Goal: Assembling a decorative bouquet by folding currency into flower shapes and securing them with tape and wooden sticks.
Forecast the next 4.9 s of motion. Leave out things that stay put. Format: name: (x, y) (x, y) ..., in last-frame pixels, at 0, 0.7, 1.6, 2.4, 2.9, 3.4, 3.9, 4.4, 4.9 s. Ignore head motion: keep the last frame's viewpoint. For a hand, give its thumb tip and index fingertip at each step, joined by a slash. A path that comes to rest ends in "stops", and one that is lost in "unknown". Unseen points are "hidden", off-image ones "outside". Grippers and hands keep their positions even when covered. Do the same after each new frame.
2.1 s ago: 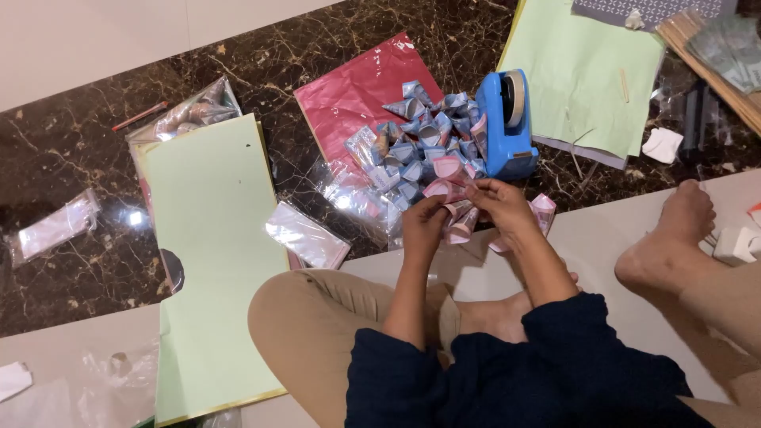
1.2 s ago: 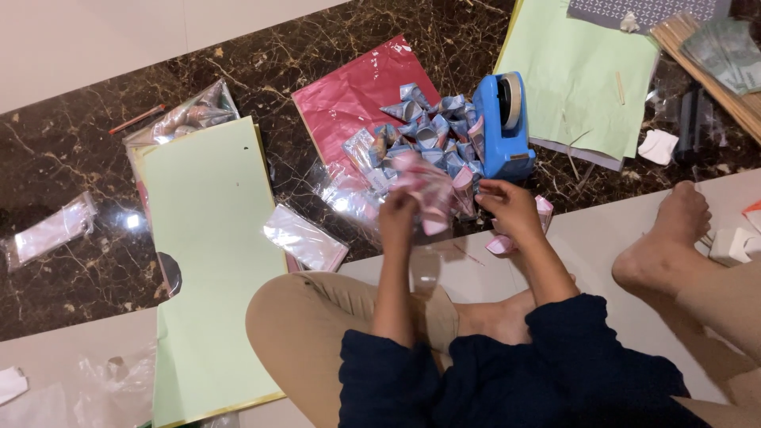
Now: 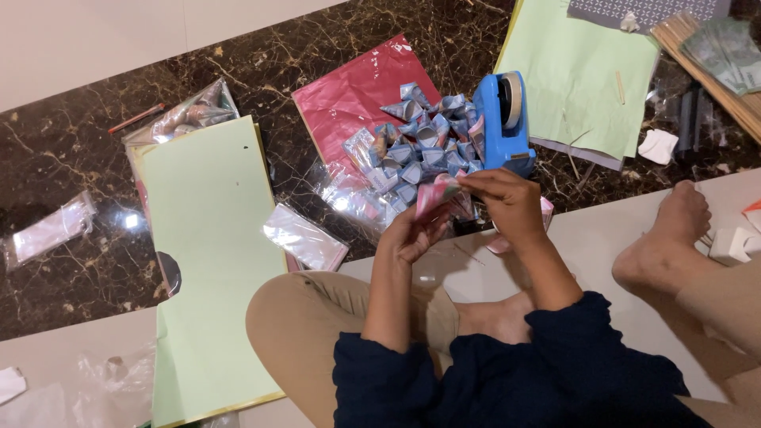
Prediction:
pink folded banknote flower: (440, 200) (451, 193) (445, 197) (448, 187) (449, 177) (463, 179) (465, 178) (468, 177) (461, 180)
left hand: (424, 201)/(435, 203) (451, 210)/(439, 191) (436, 204)/(432, 203) (440, 192)/(436, 194) (444, 175)/(440, 181) (460, 182)/(456, 187) (464, 187)/(461, 185) (465, 189)/(463, 188) (455, 187)/(452, 186)
right hand: (467, 187)/(459, 186) (481, 190)/(483, 181) (522, 142)/(528, 146) (526, 169)/(528, 170) (529, 168)/(536, 170) (484, 178)/(487, 172) (479, 179)/(481, 177) (475, 177)/(495, 178) (468, 190)/(484, 176)

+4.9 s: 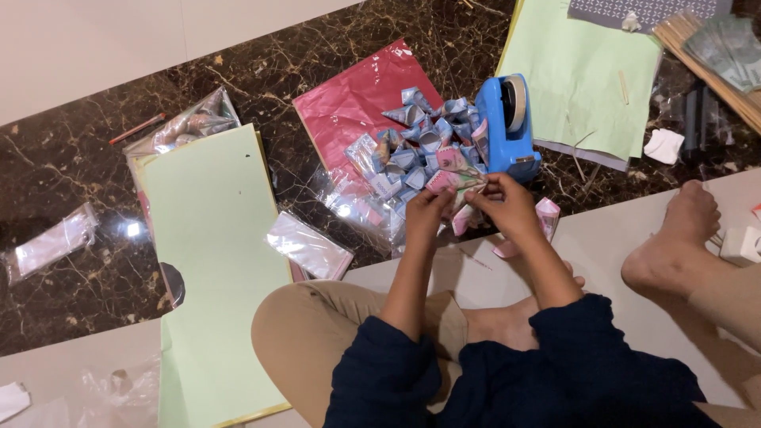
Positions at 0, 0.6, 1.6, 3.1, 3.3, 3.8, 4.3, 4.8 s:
pink folded banknote flower: (458, 185) (424, 173) (465, 190) (469, 187) (465, 199) (463, 220) (452, 206) (449, 206)
small fan of pink banknote cones: hidden (455, 206) (481, 148) hidden hidden hidden hidden hidden
left hand: (453, 193)/(450, 192) (402, 173)/(413, 175) (442, 201)/(441, 180) (429, 191)/(434, 178) (434, 191)/(434, 170) (436, 220)/(446, 205) (433, 211)/(437, 199) (433, 208)/(437, 199)
right hand: (465, 196)/(481, 181) (467, 237)/(476, 217) (497, 178)/(499, 172) (491, 190)/(495, 181) (491, 199)/(494, 187) (482, 219)/(480, 203) (515, 149)/(524, 147) (528, 148)/(533, 147)

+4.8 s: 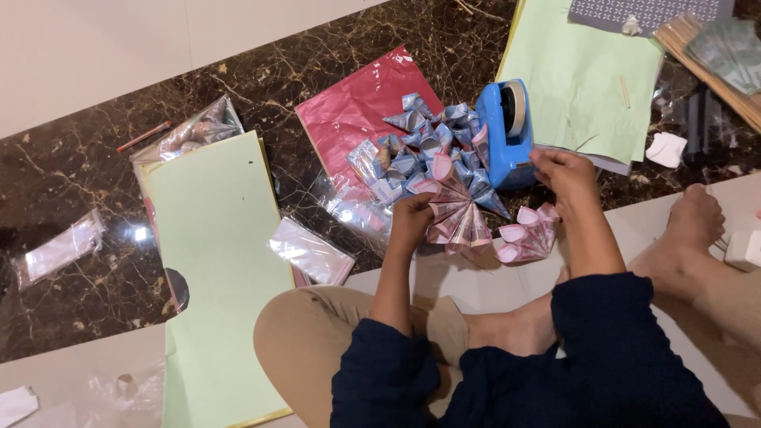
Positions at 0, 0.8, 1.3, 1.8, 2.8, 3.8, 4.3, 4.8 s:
pink folded banknote flower: (453, 209) (454, 210) (449, 205) (442, 205) (428, 204) (456, 225) (474, 192) (477, 188)
left hand: (437, 211)/(441, 202) (438, 212)/(439, 201) (435, 216)/(441, 200) (429, 217)/(437, 200) (419, 215)/(418, 203) (432, 215)/(435, 212) (436, 210)/(439, 215) (455, 220)/(448, 200)
right hand: (533, 152)/(538, 151) (535, 188)/(538, 194) (466, 199)/(481, 170) (453, 196)/(468, 176) (425, 198)/(439, 182) (468, 215)/(457, 203) (491, 205)/(497, 199) (487, 203)/(494, 203)

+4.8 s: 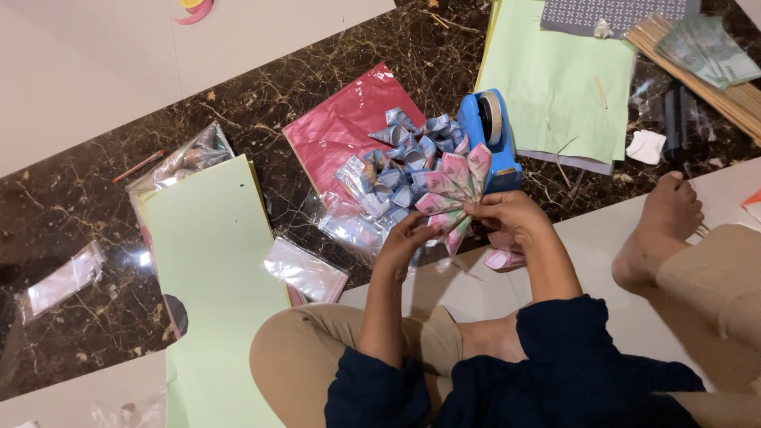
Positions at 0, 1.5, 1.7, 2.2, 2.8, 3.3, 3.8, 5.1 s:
pink folded banknote flower: (457, 195) (429, 202) (429, 204) (429, 202) (432, 197) (436, 199) (426, 193) (420, 231)
left hand: (437, 229)/(430, 209) (417, 223)/(414, 218) (417, 222)/(414, 218) (416, 223)/(413, 218) (421, 221)/(417, 216) (425, 223)/(420, 217) (421, 220)/(416, 213) (406, 212)/(394, 205)
right hand: (467, 210)/(475, 209) (515, 157)/(520, 162) (516, 174)/(516, 179) (513, 181)/(514, 178) (441, 211)/(444, 208) (441, 214)/(443, 207) (435, 210)/(450, 222) (469, 211)/(450, 197)

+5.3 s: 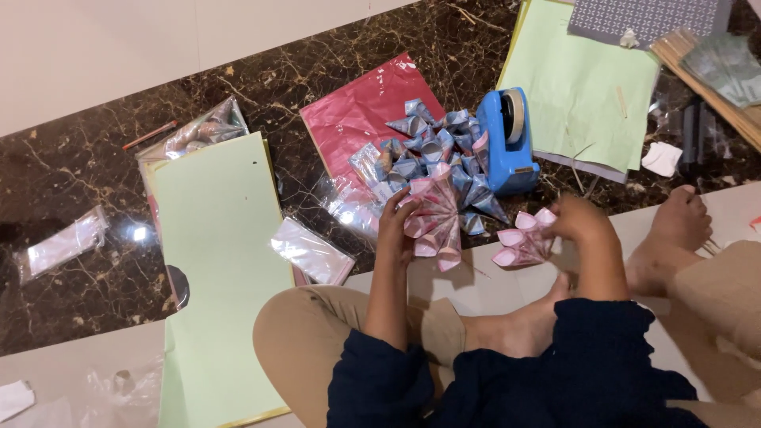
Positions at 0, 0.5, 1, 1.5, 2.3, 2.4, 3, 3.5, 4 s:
pink folded banknote flower: (433, 218) (428, 209) (438, 210) (449, 209) (455, 211) (455, 211) (462, 214) (468, 233) (468, 234)
fan of four pink banknote cones: (526, 239) (511, 240) (508, 154) (481, 167) (486, 170) (487, 171) (487, 175) (481, 195) (478, 197)
left hand: (420, 199)/(408, 186) (412, 201)/(397, 190) (418, 211)/(409, 193) (428, 212)/(416, 194) (432, 215)/(420, 198) (430, 214)/(419, 197) (416, 199)/(419, 197) (439, 227)/(442, 207) (437, 229)/(443, 217)
right hand: (545, 236)/(553, 227) (530, 248)/(537, 239) (516, 186)/(523, 169) (473, 192)/(484, 183) (467, 196)/(481, 184) (469, 198)/(482, 188) (474, 204)/(484, 190) (479, 229)/(482, 217) (477, 235)/(477, 213)

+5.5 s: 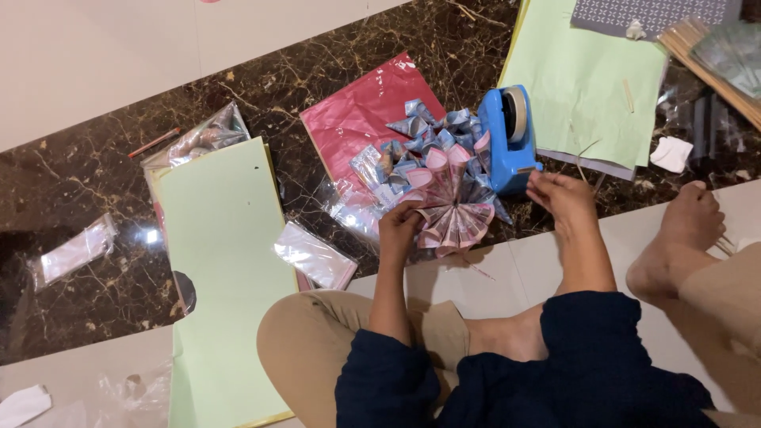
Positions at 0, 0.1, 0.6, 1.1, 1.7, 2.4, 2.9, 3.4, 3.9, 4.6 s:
pink folded banknote flower: (452, 209) (451, 209) (452, 208) (448, 207) (447, 206) (447, 205) (453, 206) (463, 215) (452, 199) (434, 206)
fan of four pink banknote cones: (447, 174) (447, 174) (447, 171) (449, 169) (453, 168) (452, 169) (455, 170) (471, 187) (460, 202) hidden
left hand: (419, 220)/(426, 206) (419, 220)/(425, 206) (420, 218)/(424, 205) (423, 220)/(428, 206) (427, 220)/(434, 207) (428, 222)/(438, 208) (423, 221)/(433, 208) (427, 226)/(442, 210) (414, 198)/(410, 199) (419, 216)/(415, 199)
right hand: (535, 174)/(536, 176) (530, 179)/(532, 182) (533, 180)/(539, 188) (464, 199)/(467, 191) (455, 203)/(473, 192) (443, 213)/(456, 218) (461, 210)/(474, 193) (462, 231)/(470, 204) (455, 204)/(455, 194) (467, 201)/(478, 179)

